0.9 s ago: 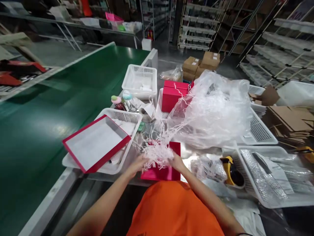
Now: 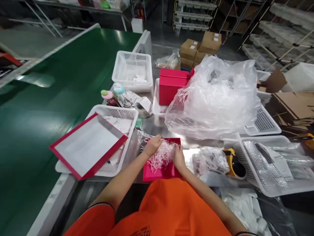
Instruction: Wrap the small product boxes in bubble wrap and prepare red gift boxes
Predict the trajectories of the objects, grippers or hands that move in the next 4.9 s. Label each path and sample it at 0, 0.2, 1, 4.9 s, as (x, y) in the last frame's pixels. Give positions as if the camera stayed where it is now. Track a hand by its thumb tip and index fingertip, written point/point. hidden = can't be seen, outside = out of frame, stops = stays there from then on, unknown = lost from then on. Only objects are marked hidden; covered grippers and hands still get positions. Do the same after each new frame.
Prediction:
white shredded paper filler: (160, 155) (163, 153) (161, 161) (163, 153)
left hand: (160, 143)/(164, 143) (159, 165)/(163, 161) (147, 143)/(147, 142) (163, 175)/(165, 176)
right hand: (175, 154)/(172, 146) (173, 162)/(173, 154) (175, 160)/(174, 158) (173, 161)/(170, 152)

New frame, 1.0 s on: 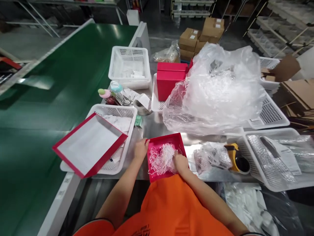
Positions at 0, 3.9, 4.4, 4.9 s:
white shredded paper filler: (162, 158) (164, 150) (167, 157) (166, 155)
left hand: (148, 140)/(148, 140) (164, 171)/(166, 172) (170, 146)/(172, 139) (155, 184)/(157, 187)
right hand: (177, 157)/(176, 155) (174, 158)/(171, 148) (172, 162)/(170, 161) (173, 160)/(172, 155)

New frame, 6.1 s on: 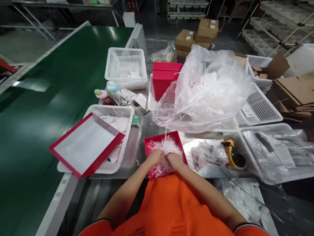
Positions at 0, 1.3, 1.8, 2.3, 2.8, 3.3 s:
bubble-wrapped small product box: (200, 155) (200, 155) (200, 155) (199, 158) (201, 158) (178, 161)
left hand: (163, 153)/(164, 153) (145, 147)/(146, 154) (142, 165)/(146, 163) (163, 150)/(164, 153) (167, 158)/(171, 151) (155, 157)/(160, 151)
right hand: (171, 157)/(168, 159) (168, 159)/(165, 159) (173, 153)/(168, 150) (205, 154)/(203, 149) (204, 161)/(204, 162) (196, 153)/(193, 155)

